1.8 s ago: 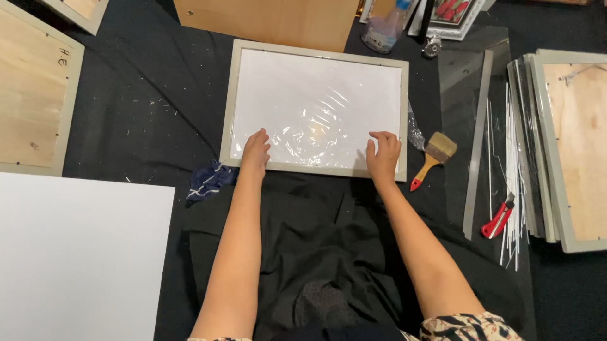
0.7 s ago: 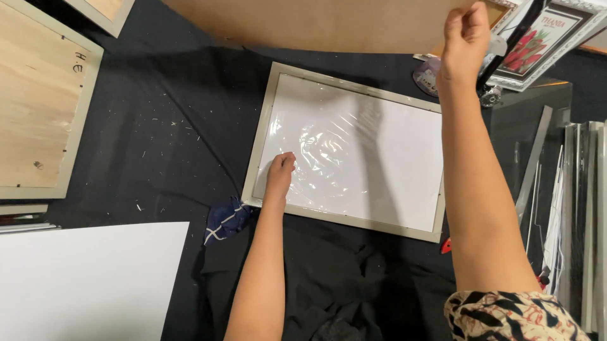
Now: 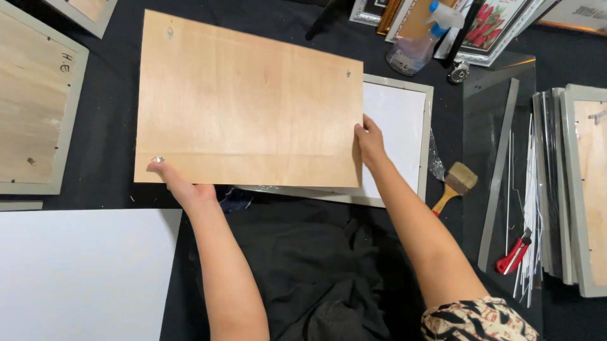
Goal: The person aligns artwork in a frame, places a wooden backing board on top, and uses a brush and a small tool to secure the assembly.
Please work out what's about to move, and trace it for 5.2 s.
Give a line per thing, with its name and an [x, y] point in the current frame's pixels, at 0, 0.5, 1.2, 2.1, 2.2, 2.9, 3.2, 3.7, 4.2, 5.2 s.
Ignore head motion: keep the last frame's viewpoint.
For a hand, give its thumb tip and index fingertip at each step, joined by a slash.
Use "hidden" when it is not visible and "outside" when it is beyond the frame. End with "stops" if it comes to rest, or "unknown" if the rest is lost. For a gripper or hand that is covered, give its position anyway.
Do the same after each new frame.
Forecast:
wooden backing board: [252, 109] [265, 114] [271, 119] [303, 124] [302, 123] [304, 123] [302, 124] [302, 129] [306, 131] [319, 129]
left hand: [146, 154]/[160, 148] [174, 153]/[183, 153] [183, 157]/[176, 156] [224, 157]/[200, 156] [228, 156]/[202, 153] [214, 160]/[209, 153] [209, 160]/[206, 153] [211, 162]/[209, 155] [215, 165]/[213, 156] [230, 163]/[227, 157]
right hand: [356, 122]/[360, 113] [360, 141]/[369, 131] [403, 155]/[414, 143] [397, 153]/[409, 139] [390, 153]/[406, 138] [406, 149]/[414, 136] [411, 126]/[413, 109] [411, 116]/[409, 99] [402, 135]/[410, 124] [398, 162]/[408, 146]

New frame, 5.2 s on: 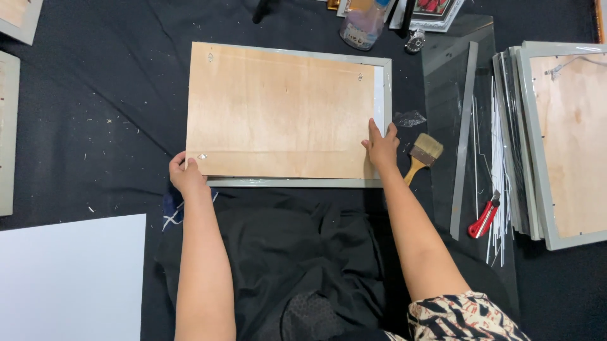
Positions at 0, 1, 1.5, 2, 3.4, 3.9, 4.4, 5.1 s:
wooden backing board: [283, 115] [294, 112] [296, 112] [298, 113] [298, 112] [297, 113] [296, 111] [295, 107]
left hand: [189, 159]/[185, 153] [204, 157]/[197, 145] [210, 159]/[201, 147] [208, 164]/[204, 150] [218, 166]/[200, 165] [216, 172]/[201, 164] [215, 176]/[210, 172] [229, 171]/[218, 172]
right hand: [364, 139]/[373, 122] [372, 139]/[381, 121] [374, 139]/[382, 121] [374, 140]/[383, 122] [370, 168]/[384, 154] [370, 169]/[383, 155] [369, 166]/[383, 152] [366, 163]/[380, 149]

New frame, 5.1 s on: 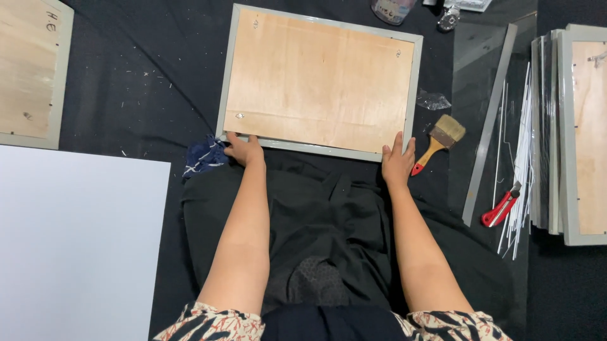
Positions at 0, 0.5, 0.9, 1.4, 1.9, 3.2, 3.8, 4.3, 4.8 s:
left hand: [250, 138]/[240, 137] [249, 139]/[238, 136] [249, 140]/[235, 136] [298, 156]/[288, 150] [234, 128]/[220, 112] [234, 117]/[228, 112] [230, 106]/[227, 94] [231, 98]/[226, 84] [235, 110]/[226, 98]

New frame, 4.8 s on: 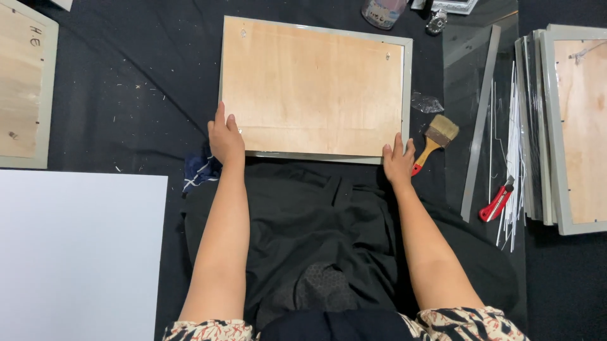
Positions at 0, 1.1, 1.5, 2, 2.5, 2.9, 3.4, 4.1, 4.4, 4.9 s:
left hand: [231, 117]/[221, 105] [238, 117]/[224, 107] [239, 114]/[226, 104] [240, 115]/[226, 101] [240, 139]/[214, 118] [256, 150]/[223, 125] [252, 146]/[223, 121] [278, 142]/[252, 125] [323, 179]/[306, 159] [316, 180]/[300, 154]
right hand: [386, 145]/[399, 134] [385, 146]/[400, 135] [384, 145]/[400, 135] [384, 143]/[401, 133] [383, 146]/[401, 134] [377, 156]/[403, 136] [379, 154]/[403, 135] [376, 159]/[398, 141] [322, 180]/[322, 171] [324, 179]/[324, 172]

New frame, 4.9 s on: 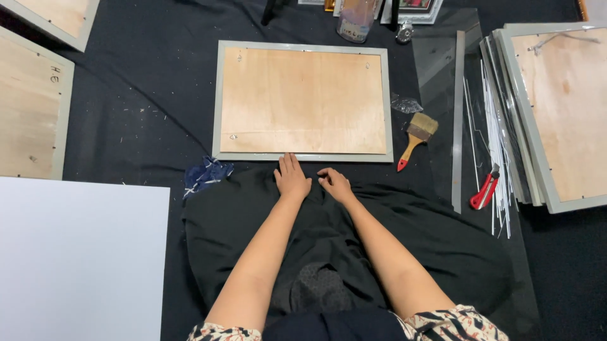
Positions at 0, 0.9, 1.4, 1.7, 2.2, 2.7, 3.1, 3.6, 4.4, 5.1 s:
left hand: [309, 179]/[292, 156] [281, 196]/[272, 179] [303, 227]/[287, 209] [285, 296]/[259, 274] [344, 157]/[334, 118] [228, 138]/[216, 135] [230, 142]/[218, 143] [233, 143]/[221, 143] [236, 154]/[225, 145] [236, 141]/[223, 135]
right hand: [318, 179]/[318, 173] [323, 184]/[324, 179] [347, 163]/[338, 166] [330, 144]/[333, 139] [336, 158]/[333, 159] [336, 169]/[335, 168] [373, 166]/[368, 167] [386, 144]/[400, 142] [369, 153]/[394, 136] [371, 154]/[394, 137]

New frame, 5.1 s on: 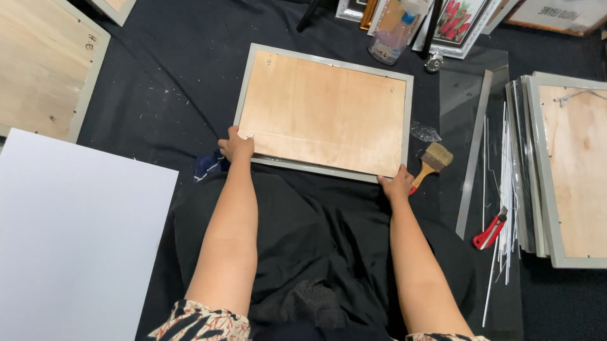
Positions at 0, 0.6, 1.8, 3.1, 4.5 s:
left hand: [249, 140]/[238, 131] [248, 125]/[240, 122] [265, 134]/[237, 120] [318, 161]/[309, 159] [314, 154]/[312, 155]
right hand: [378, 176]/[403, 164] [377, 177]/[402, 160] [371, 174]/[371, 178] [371, 173]/[371, 172] [369, 168]/[362, 178]

